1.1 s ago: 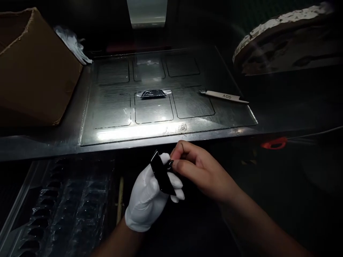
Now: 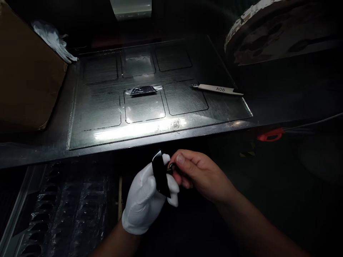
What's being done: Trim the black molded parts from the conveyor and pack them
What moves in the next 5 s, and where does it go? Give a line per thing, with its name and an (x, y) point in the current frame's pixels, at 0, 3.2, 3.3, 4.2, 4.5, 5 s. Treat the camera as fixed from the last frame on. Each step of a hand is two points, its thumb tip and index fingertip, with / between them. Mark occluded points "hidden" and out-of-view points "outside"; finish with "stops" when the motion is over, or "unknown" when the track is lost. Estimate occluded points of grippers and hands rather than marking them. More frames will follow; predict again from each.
black molded plastic part: (161, 175) hidden (141, 177) (154, 179) (156, 183) (154, 185)
beige utility knife: (218, 89) (202, 90) (205, 89) (163, 172) (165, 175) (164, 179)
right hand: (172, 159)/(173, 173) (216, 84)/(210, 82) (212, 90)/(205, 90) (168, 175)/(160, 178) (172, 176)/(163, 179) (170, 184)/(160, 186)

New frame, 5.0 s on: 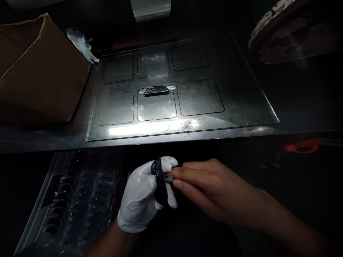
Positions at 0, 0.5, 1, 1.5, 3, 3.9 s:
black molded plastic part: (160, 182) (155, 181) (150, 188) (147, 187) (146, 173) (147, 172)
beige utility knife: (171, 179) (168, 189) (167, 181) (180, 178) (174, 176) (171, 176)
left hand: (154, 172)/(170, 165) (151, 171)/(168, 166) (140, 181)/(163, 172) (138, 181)/(160, 171) (140, 169)/(146, 156) (142, 170)/(146, 158)
right hand: (177, 184)/(166, 184) (175, 194)/(159, 188) (169, 189)/(159, 185) (182, 186)/(161, 172) (179, 180)/(177, 183) (185, 180)/(181, 182)

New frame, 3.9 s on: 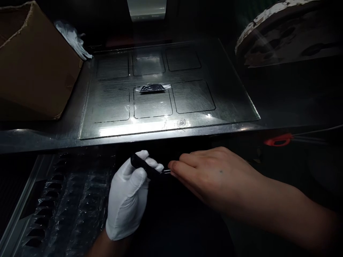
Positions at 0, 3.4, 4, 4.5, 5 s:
black molded plastic part: (146, 167) (177, 165) (155, 154) (147, 75) (150, 105)
beige utility knife: (168, 171) (246, 96) stops
left hand: (141, 165)/(144, 153) (186, 165)/(185, 159) (155, 162)/(155, 141) unknown
right hand: (182, 173)/(178, 176) (216, 164)/(210, 161) (170, 153)/(169, 157) (157, 75)/(161, 79) (177, 72)/(174, 77)

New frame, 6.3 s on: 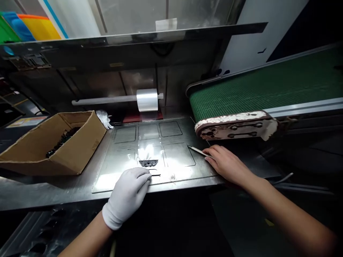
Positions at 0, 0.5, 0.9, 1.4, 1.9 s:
film-wrapped black molded part: (151, 174) (148, 172) (148, 172) (150, 173) (150, 187)
beige utility knife: (200, 151) (153, 162) (153, 164) (199, 155) (204, 157)
left hand: (147, 180)/(153, 179) (137, 168)/(141, 160) (139, 169)/(141, 160) (142, 171)/(147, 167) (145, 177)/(150, 182)
right hand: (207, 156)/(203, 152) (160, 164)/(158, 163) (160, 164)/(159, 165) (210, 161)/(203, 153) (177, 177)/(169, 172)

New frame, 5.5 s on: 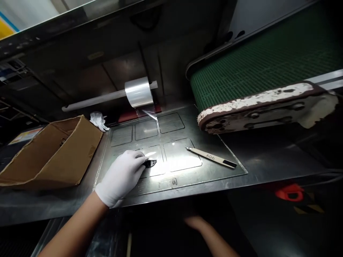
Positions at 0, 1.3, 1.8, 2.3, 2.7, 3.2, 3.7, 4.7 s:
black molded plastic part: (149, 163) (149, 168) (155, 187) (155, 191) (154, 191) (154, 194) (154, 193) (154, 191)
left hand: (145, 164)/(151, 162) (146, 176)/(150, 172) (148, 202)/(155, 188) (147, 195)/(154, 194) (149, 184)/(153, 186) (150, 201)/(154, 190) (149, 192)/(158, 190) (147, 188)/(150, 173)
right hand: (175, 213)/(175, 207) (175, 214)/(174, 207) (174, 214)/(173, 208) (174, 214)/(174, 208) (174, 214)/(174, 207) (173, 213)/(173, 205) (172, 217)/(171, 212) (159, 196)/(150, 195)

